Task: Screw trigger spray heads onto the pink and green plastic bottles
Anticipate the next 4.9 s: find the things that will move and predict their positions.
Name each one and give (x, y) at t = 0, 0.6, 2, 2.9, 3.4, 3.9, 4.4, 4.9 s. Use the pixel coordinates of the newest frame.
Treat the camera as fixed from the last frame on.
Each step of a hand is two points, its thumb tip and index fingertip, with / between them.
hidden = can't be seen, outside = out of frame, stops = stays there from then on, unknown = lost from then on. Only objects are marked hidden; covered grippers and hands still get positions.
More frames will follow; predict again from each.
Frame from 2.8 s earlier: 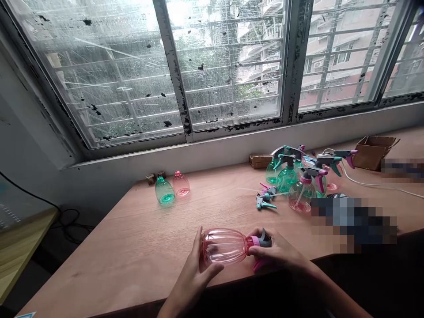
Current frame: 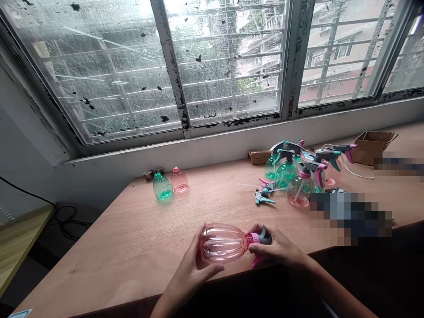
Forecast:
left hand: (219, 263)/(205, 222) (219, 260)/(206, 222) (218, 261)/(202, 220) (216, 259)/(203, 222) (220, 264)/(203, 221) (209, 253)/(205, 222) (219, 268)/(203, 221) (223, 268)/(204, 220)

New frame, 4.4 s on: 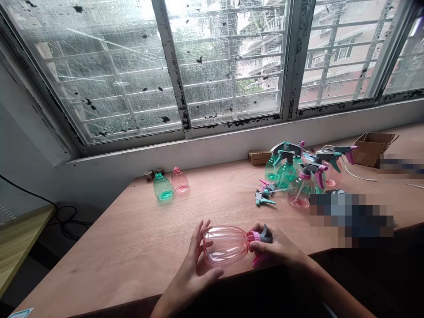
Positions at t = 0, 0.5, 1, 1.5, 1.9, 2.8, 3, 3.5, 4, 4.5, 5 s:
left hand: (220, 268)/(204, 221) (223, 268)/(205, 221) (221, 264)/(209, 225) (221, 266)/(205, 223) (219, 258)/(207, 225) (219, 264)/(207, 223) (220, 265)/(205, 221) (218, 257)/(207, 223) (220, 261)/(208, 224) (218, 264)/(205, 223) (221, 267)/(207, 223)

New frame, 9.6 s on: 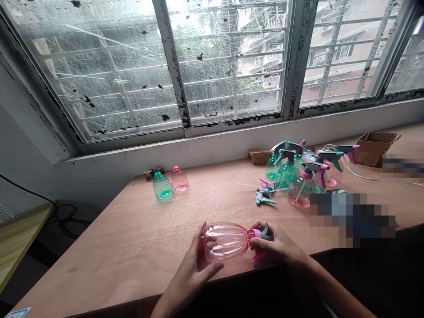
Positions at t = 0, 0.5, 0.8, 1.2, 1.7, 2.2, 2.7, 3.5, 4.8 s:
left hand: (219, 261)/(206, 224) (220, 260)/(206, 224) (219, 260)/(207, 224) (219, 261)/(207, 224) (220, 261)/(207, 224) (220, 261)/(207, 223) (219, 260)/(207, 224) (221, 267)/(206, 222) (219, 270)/(205, 223)

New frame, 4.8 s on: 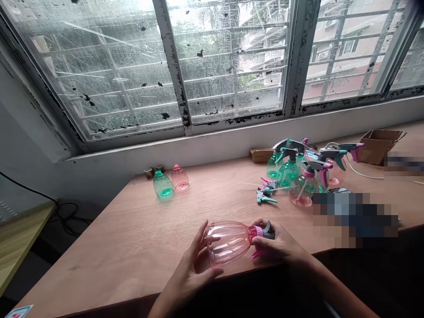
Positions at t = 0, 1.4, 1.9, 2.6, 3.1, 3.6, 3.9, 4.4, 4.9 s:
left hand: (219, 269)/(206, 222) (221, 264)/(205, 220) (220, 260)/(208, 221) (220, 261)/(207, 220) (218, 257)/(207, 221) stops

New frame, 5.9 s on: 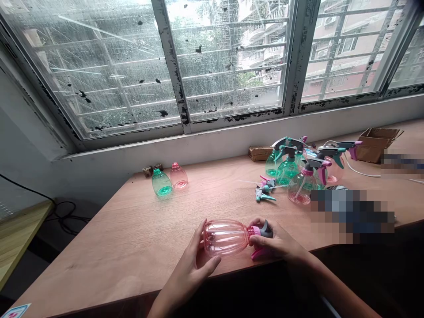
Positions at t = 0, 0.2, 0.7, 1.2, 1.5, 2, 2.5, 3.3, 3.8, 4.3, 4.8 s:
left hand: (218, 254)/(207, 219) (217, 254)/(207, 219) (215, 254)/(204, 218) (217, 253)/(206, 218) (213, 251)/(206, 220) (213, 250)/(206, 218) (215, 253)/(205, 218) (219, 259)/(208, 218) (213, 249)/(208, 218) stops
right hand: (250, 239)/(250, 233) (250, 239)/(250, 234) (250, 240)/(250, 234) (250, 240)/(250, 235) (249, 241)/(249, 234) (250, 239)/(250, 235) (250, 237)/(251, 236) (250, 236)/(251, 246) (250, 234)/(250, 240) (250, 235)/(250, 239) (250, 232)/(251, 234)

